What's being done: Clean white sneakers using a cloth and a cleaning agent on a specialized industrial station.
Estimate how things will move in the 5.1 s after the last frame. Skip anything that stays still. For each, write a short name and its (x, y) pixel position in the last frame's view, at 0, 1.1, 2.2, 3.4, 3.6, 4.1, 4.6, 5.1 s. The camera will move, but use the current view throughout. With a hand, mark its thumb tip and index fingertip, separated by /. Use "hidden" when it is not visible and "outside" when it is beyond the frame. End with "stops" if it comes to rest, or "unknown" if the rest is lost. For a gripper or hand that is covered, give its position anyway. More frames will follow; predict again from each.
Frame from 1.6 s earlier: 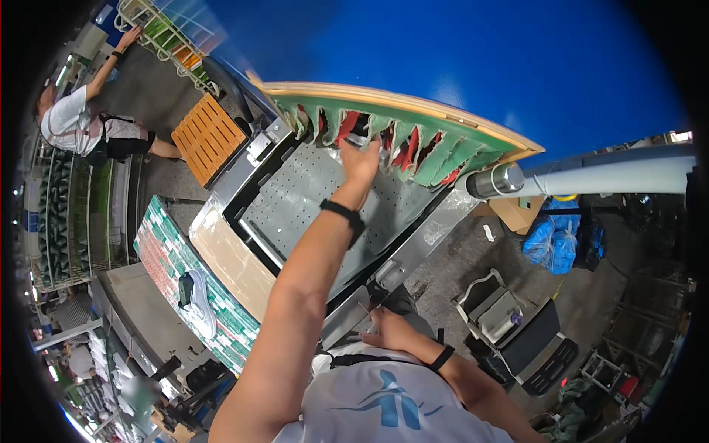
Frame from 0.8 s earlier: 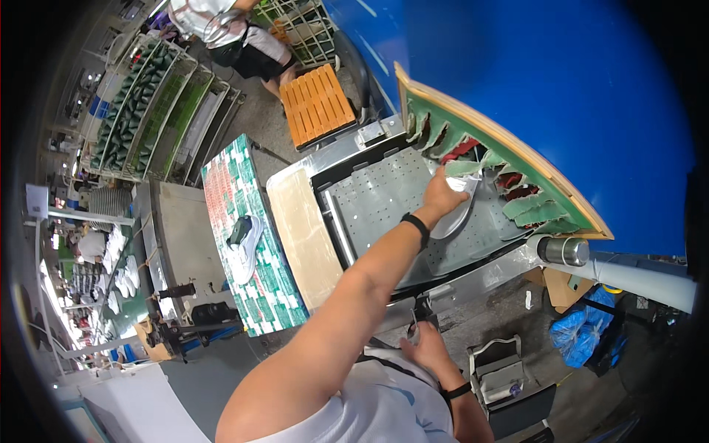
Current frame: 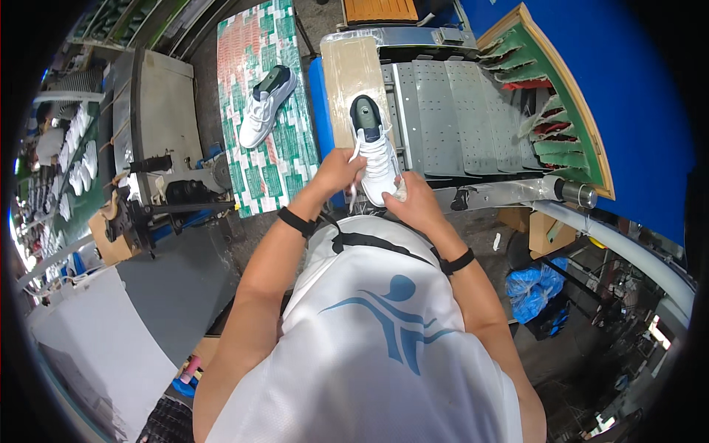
white sneaker with green last: (373, 150) (373, 152) (373, 146) (376, 147) (373, 150) (357, 154) (270, 147) (270, 147)
thin metal tool with white cloth-wrapped handle: (400, 190) (391, 171) (367, 203) (388, 191) (395, 199) (416, 198) (411, 224) (459, 238)
left hand: (361, 157)/(354, 154) (384, 132)/(364, 99) (380, 130)/(359, 99) (381, 128)/(362, 97) (381, 127)/(362, 98) (364, 148)/(337, 117) (312, 143)/(308, 117) (520, 121)/(498, 91)
right hand: (384, 197)/(400, 182) (379, 180)/(397, 165) (356, 214)/(371, 195) (380, 204)/(397, 183) (386, 206)/(401, 189) (405, 205)/(414, 196) (404, 227)/(416, 219) (450, 241)/(460, 234)

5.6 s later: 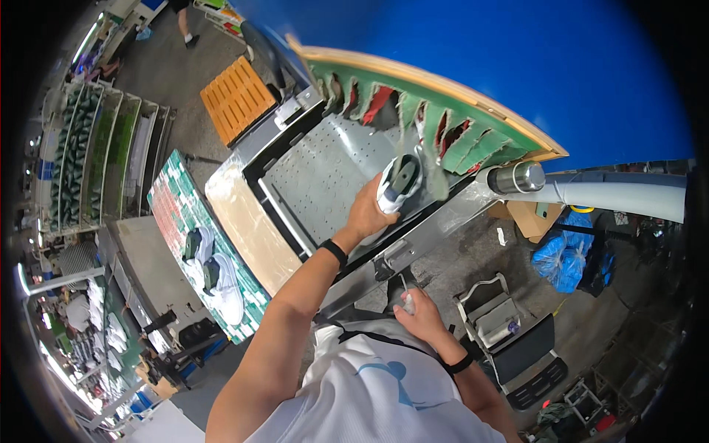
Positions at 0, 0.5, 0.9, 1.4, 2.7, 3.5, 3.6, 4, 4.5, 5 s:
white sneaker with green last: (397, 188) (280, 266) (261, 284) (261, 284) (261, 284) (255, 279) (254, 279) (261, 282) (262, 284) (237, 310)
thin metal tool with white cloth-wrapped handle: (408, 300) (368, 290) (323, 291) (294, 285) (306, 290) (290, 291) (286, 292) (303, 289) (315, 266) (295, 303)
left hand: (399, 212)/(389, 171) (312, 253)/(298, 237) (275, 272)/(278, 271) (279, 240)/(258, 216) (280, 242)/(255, 221) (282, 241)/(256, 220) (282, 240)/(255, 220) (282, 240)/(257, 220) (272, 250)/(257, 231) (257, 297)/(236, 285)
right hand: (396, 310)/(406, 297) (358, 300)/(365, 286) (315, 305)/(322, 287) (289, 296)/(294, 271) (302, 304)/(308, 279) (286, 303)/(295, 279) (285, 306)/(295, 282) (302, 301)/(308, 278) (302, 265)/(315, 264) (285, 299)/(296, 302)

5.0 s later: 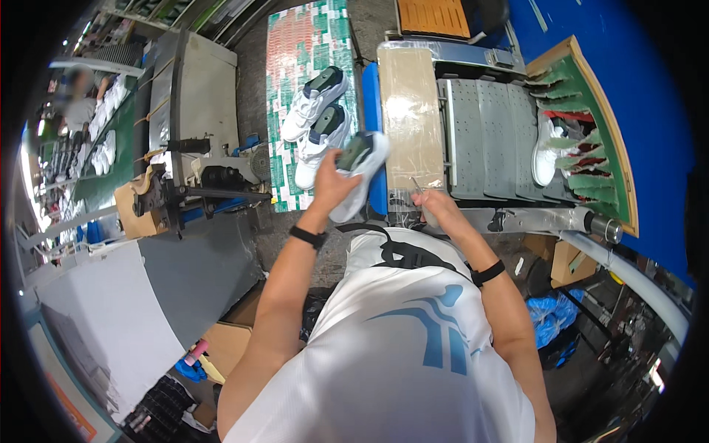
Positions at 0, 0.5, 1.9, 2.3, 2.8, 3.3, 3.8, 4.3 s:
white sneaker with green last: (546, 150) (546, 150) (448, 164) (436, 160) (431, 168) (428, 168) (427, 167) (426, 178)
thin metal tool with white cloth-wrapped handle: (424, 205) (457, 232) (452, 206) (432, 196) (434, 202) (436, 202) (430, 202) (445, 230)
left hand: (360, 176)/(343, 152) (432, 170)/(430, 143) (427, 147)/(424, 143) (438, 131)/(435, 105) (434, 150)/(432, 122) (419, 137)/(411, 149) (438, 144)/(427, 121) (428, 142)/(422, 122)
right hand: (423, 195)/(419, 205) (457, 232)/(455, 240) (438, 213)/(451, 201) (424, 200)/(443, 184) (422, 210)/(435, 202) (426, 209)/(437, 200) (423, 209)/(434, 199) (433, 242)/(444, 223)

